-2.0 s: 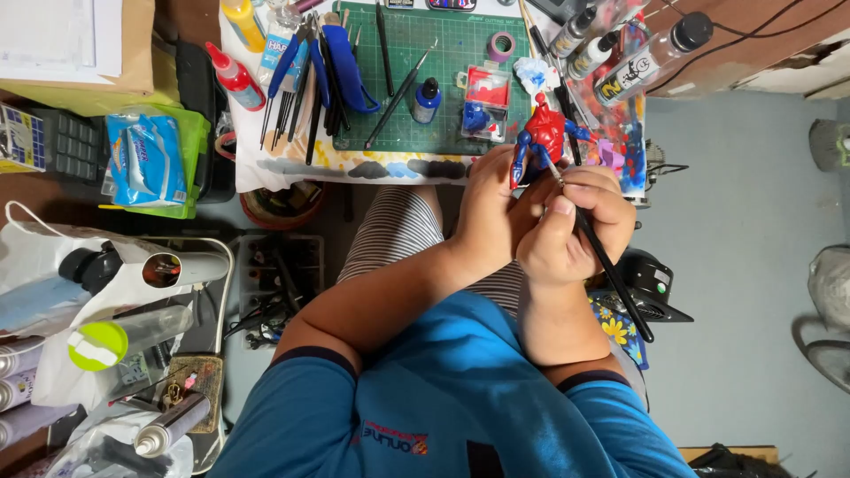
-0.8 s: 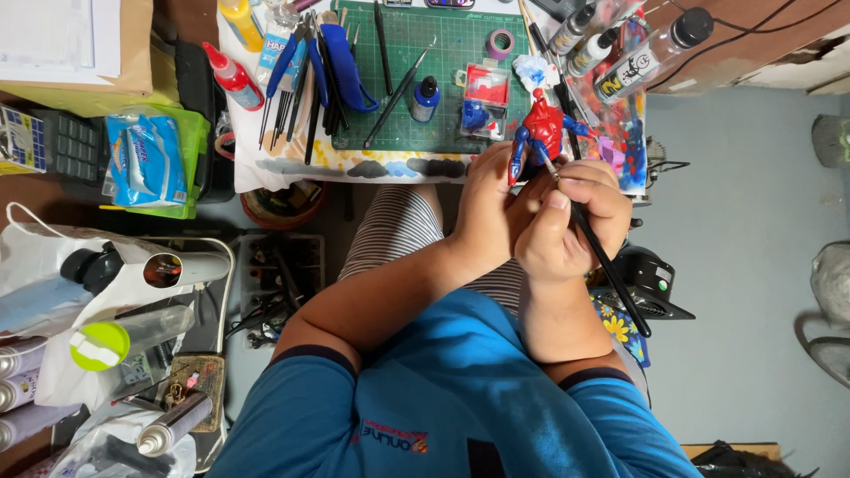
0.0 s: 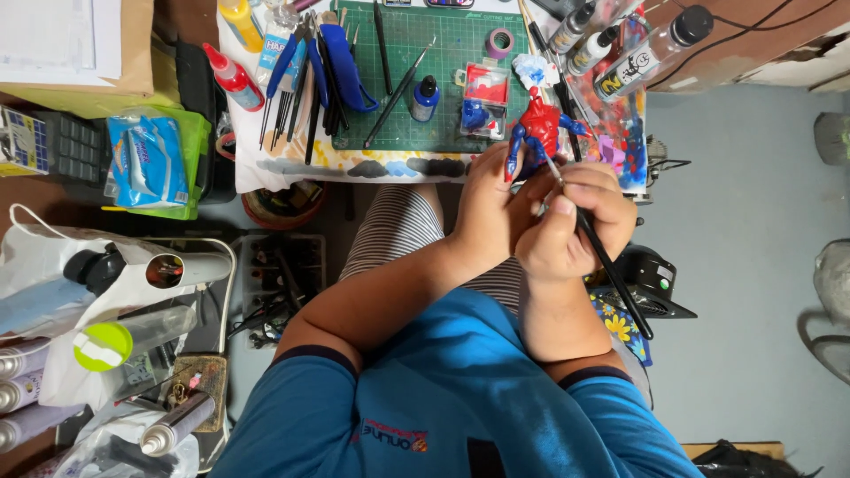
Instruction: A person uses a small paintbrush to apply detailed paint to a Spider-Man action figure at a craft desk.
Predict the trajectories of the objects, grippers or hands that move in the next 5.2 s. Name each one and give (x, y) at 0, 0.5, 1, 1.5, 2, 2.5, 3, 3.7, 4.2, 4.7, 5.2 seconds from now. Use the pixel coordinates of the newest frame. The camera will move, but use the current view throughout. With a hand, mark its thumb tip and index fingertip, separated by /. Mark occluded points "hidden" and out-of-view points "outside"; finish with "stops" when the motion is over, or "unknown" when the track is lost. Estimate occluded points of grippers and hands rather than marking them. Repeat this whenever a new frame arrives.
red and blue Spider-Man action figure: (539, 137) (504, 102) (538, 99) (559, 104) (567, 108) (565, 120) (453, 130) (417, 149) (420, 153) (427, 153) (463, 175)
black-handled paintbrush: (595, 243) (621, 250) (579, 204) (582, 193) (599, 205) (588, 215) (607, 205) (536, 120) (527, 121) (560, 127) (641, 194)
left hand: (560, 169)/(547, 160) (525, 128)/(530, 108) (552, 134)/(559, 114) (594, 133)/(597, 127) (568, 150)/(545, 149) (585, 161)/(570, 154) (474, 160)/(472, 155) (434, 173)/(428, 178) (435, 175)/(432, 177) (445, 178)/(439, 179) (460, 201)/(478, 182)
right hand: (564, 196)/(568, 195) (643, 191)/(633, 176) (558, 159)/(586, 151) (554, 154)/(585, 154) (570, 154)/(599, 164) (562, 159)/(591, 172) (626, 181)/(579, 157) (509, 108)/(511, 109) (502, 110)/(501, 109) (540, 115)/(537, 111) (618, 179)/(626, 171)

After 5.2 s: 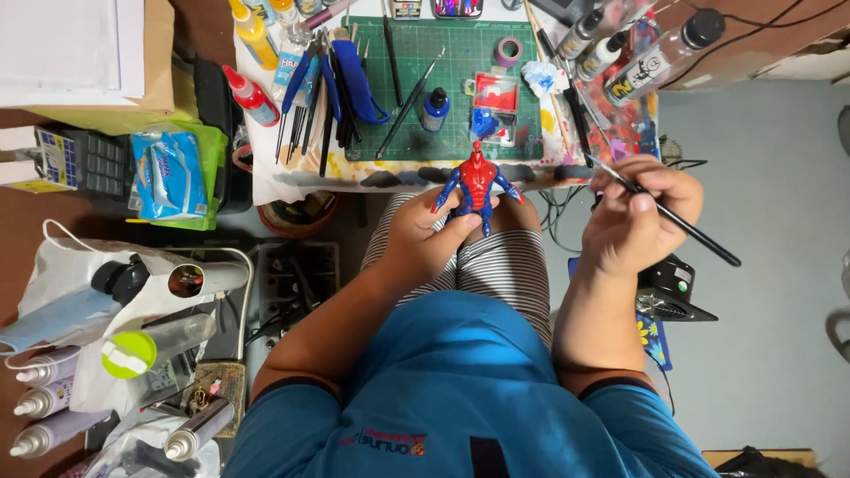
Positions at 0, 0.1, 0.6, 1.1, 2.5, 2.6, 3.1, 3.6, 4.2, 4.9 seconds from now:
red and blue Spider-Man action figure: (477, 193) (482, 197) (501, 197) (505, 196) (494, 170) (495, 173) (499, 171) (514, 177) (541, 165) (543, 166)
black-handled paintbrush: (660, 208) (670, 224) (686, 264) (700, 281) (708, 281) (711, 284) (706, 282) (698, 274) (583, 247) (588, 244)
left hand: (475, 219)/(492, 199) (482, 224)/(498, 203) (497, 221)/(509, 202) (502, 222)/(514, 200) (494, 200)/(513, 201) (496, 200)/(513, 202) (500, 203)/(519, 201) (518, 217)/(522, 214) (544, 209)/(524, 185) (551, 212)/(537, 182)
right hand: (636, 194)/(644, 185) (646, 212)/(657, 200) (660, 251)/(676, 244) (685, 270)/(690, 264) (684, 267)/(694, 260) (688, 266)/(694, 261) (681, 267)/(690, 262) (687, 259)/(698, 238) (537, 202)/(578, 206) (554, 191)/(584, 202)

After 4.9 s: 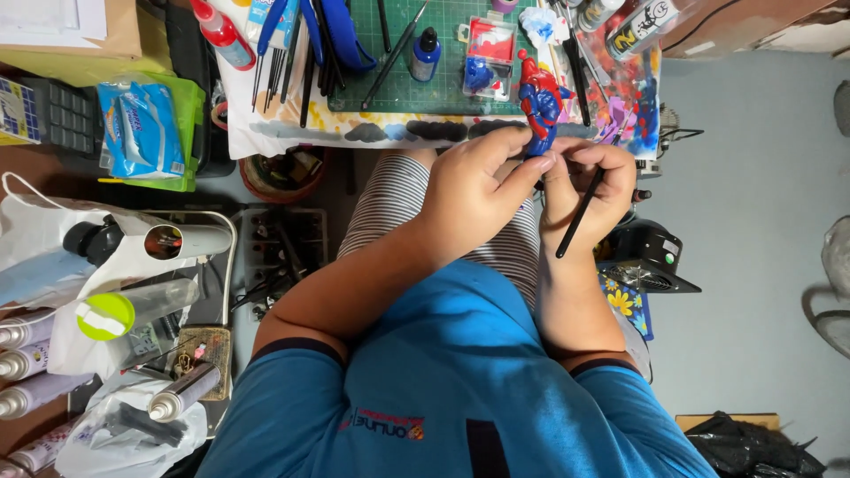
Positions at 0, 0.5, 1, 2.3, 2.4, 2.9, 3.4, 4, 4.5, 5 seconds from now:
black-handled paintbrush: (584, 202) (585, 198) (610, 227) (614, 235) (611, 235) (607, 233) (615, 238) (612, 233) stops
left hand: (549, 163)/(536, 130) (548, 159)/(529, 130) (550, 166)/(532, 138) (551, 168)/(535, 148) stops
right hand: (552, 146)/(583, 158) (550, 144)/(582, 154) (601, 224)/(615, 195) (580, 190)/(585, 190) stops

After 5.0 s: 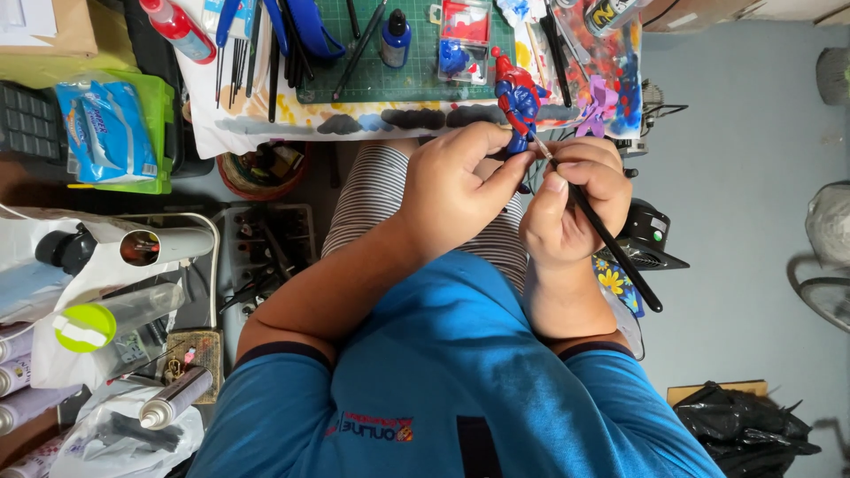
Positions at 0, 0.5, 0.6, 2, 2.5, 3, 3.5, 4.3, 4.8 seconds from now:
red and blue Spider-Man action figure: (518, 112) (521, 113) (521, 114) (522, 113) (523, 113) (532, 100) stops
black-handled paintbrush: (592, 218) (599, 221) (599, 221) (602, 221) (608, 221) (624, 244) (616, 243) (615, 235) (613, 231)
left hand: (529, 158)/(512, 134) (532, 159)/(513, 137) (532, 158)/(512, 137) (531, 159)/(512, 138) (531, 159)/(517, 138) (517, 131)/(529, 129) (516, 125)/(533, 126) (527, 131)/(540, 142) (526, 133)/(538, 146)
right hand: (554, 173)/(562, 172) (560, 173)/(566, 173) (563, 172)/(567, 174) (562, 172)/(566, 174) (570, 172)/(573, 175) (601, 210)/(602, 201) (581, 201)/(587, 197) (583, 188)/(588, 186) (580, 184)/(587, 182)

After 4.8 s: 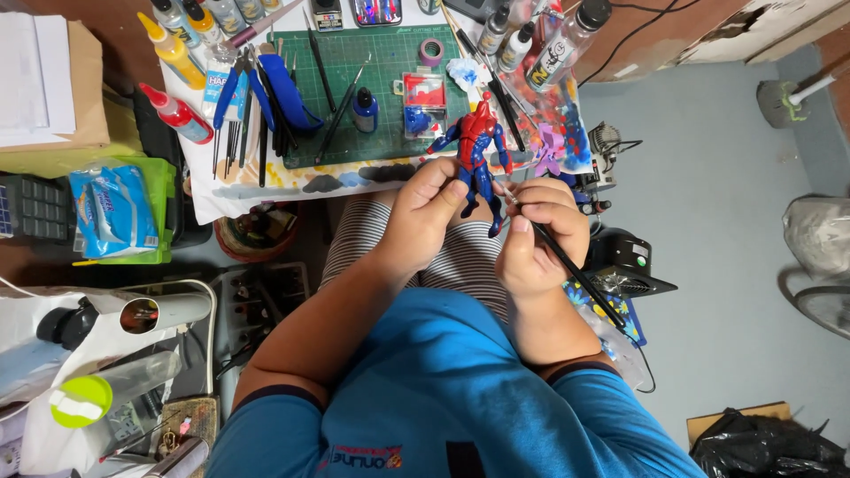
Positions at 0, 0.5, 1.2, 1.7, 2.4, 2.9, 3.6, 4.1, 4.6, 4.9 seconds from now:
left hand: (472, 176)/(484, 185) (469, 180)/(481, 183) (473, 189)/(483, 187) (471, 190)/(479, 187) (471, 193)/(480, 184) stops
right hand: (522, 213)/(529, 211) (526, 213)/(532, 210) (530, 211)/(537, 209) (532, 212)/(539, 212) (530, 222)/(535, 221) (526, 227)/(533, 224) (515, 227)/(524, 225) stops

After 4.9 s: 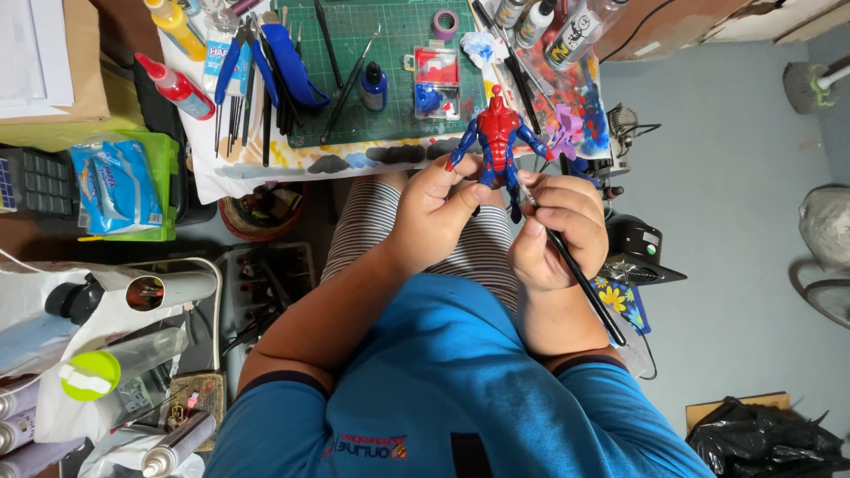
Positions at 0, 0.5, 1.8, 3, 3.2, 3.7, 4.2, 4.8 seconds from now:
red and blue Spider-Man action figure: (497, 149) (497, 150) (499, 148) (499, 149) (499, 150) (400, 128) (382, 134) (385, 130)
black-handled paintbrush: (568, 258) (565, 256) (570, 256) (571, 256) (570, 255) (555, 122) (481, 82) (488, 83)
left hand: (488, 183)/(497, 170) (489, 184)/(498, 172) (486, 181)/(495, 169) (489, 184)/(499, 169) (496, 183)/(504, 169) (404, 159)/(411, 156) (383, 169)/(394, 163) (387, 166)/(396, 159)
right hand: (532, 219)/(540, 215) (531, 216)/(540, 212) (532, 214)/(542, 211) (533, 216)/(542, 213) (530, 212)/(541, 210) (524, 104)/(522, 98) (452, 83)/(451, 83) (459, 82)/(456, 86)

